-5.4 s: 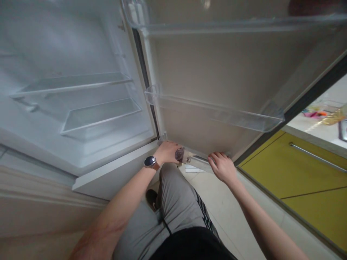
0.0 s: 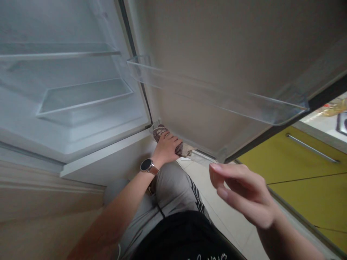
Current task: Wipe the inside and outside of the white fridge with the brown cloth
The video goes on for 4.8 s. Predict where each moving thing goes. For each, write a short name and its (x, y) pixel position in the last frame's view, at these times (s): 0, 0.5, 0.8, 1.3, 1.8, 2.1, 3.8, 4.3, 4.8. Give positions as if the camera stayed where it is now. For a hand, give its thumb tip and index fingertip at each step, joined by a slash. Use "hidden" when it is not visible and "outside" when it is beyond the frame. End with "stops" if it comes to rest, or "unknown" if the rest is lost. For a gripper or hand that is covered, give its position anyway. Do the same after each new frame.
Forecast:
brown patterned cloth: (169, 141) (171, 141) (172, 141) (159, 136) (166, 136) (187, 145) (153, 144) (177, 158) (128, 125)
left hand: (181, 153)/(183, 144) (181, 152)/(183, 144) (182, 152)/(183, 144) (167, 147)/(170, 138) (179, 141)/(171, 141) (199, 154)/(191, 151) (145, 142)/(149, 139) (170, 152)/(174, 151) (125, 126)/(129, 125)

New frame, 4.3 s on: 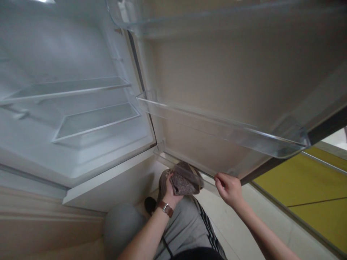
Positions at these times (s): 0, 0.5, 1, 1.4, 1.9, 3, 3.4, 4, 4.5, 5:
brown patterned cloth: (183, 180) (135, 147) (167, 158) (187, 170) (162, 155) (183, 170) (157, 154) (158, 152) (187, 173) (177, 166)
left hand: (176, 173)/(180, 172) (132, 149)/(136, 148) (181, 168)/(179, 164) (201, 184)/(201, 177) (170, 162)/(170, 155) (190, 185)/(193, 173) (163, 166)/(165, 156) (167, 162)/(166, 157) (199, 187)/(197, 177) (185, 176)/(184, 165)
right hand: (217, 178)/(217, 185) (215, 180)/(216, 186) (218, 177)/(219, 184) (222, 179)/(223, 188) (222, 181)/(222, 189) (221, 185)/(220, 193) (218, 191)/(217, 198) (220, 188)/(219, 195) (223, 184)/(222, 192) (225, 182)/(226, 190)

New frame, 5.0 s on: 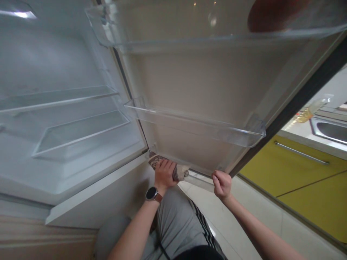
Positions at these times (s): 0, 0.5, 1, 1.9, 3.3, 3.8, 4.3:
brown patterned cloth: (169, 168) (176, 165) (190, 171) (191, 173) (167, 163) (205, 174) (209, 188)
left hand: (178, 177)/(176, 167) (190, 174)/(185, 172) (205, 182)/(199, 178) (206, 182)/(198, 180) (170, 160)/(169, 162) (219, 188)/(217, 175) (213, 210)/(225, 201)
right hand: (214, 176)/(215, 184) (215, 175)/(216, 181) (233, 167)/(246, 168) (242, 156)/(258, 148) (242, 158)/(257, 148) (243, 152)/(255, 142) (243, 152)/(255, 143)

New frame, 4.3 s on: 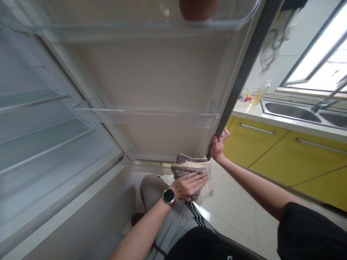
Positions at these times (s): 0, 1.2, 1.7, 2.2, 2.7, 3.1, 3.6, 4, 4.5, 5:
brown patterned cloth: (192, 176) (194, 183) (148, 180) (135, 183) (179, 180) (165, 178) (151, 176) (125, 178) (126, 163) (175, 167)
left hand: (198, 194)/(207, 183) (181, 176)/(186, 175) (138, 174)/(143, 167) (123, 182)/(130, 172) (167, 174)/(174, 171) (154, 174)/(160, 170) (139, 175)/(146, 169) (113, 181)/(120, 170) (144, 164)/(143, 160) (193, 171)/(187, 172)

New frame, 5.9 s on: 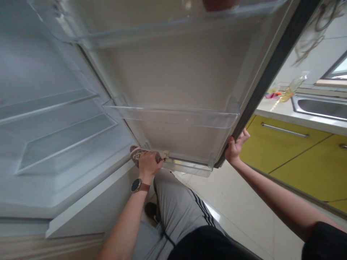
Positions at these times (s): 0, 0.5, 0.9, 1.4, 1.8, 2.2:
brown patterned cloth: (147, 155) (170, 160) (192, 166) (161, 157) (151, 156) (151, 155)
left hand: (161, 159)/(159, 158) (187, 165)/(182, 164) (212, 174)/(206, 171) (175, 159)/(169, 160) (164, 159)/(161, 159) (164, 159)/(161, 159)

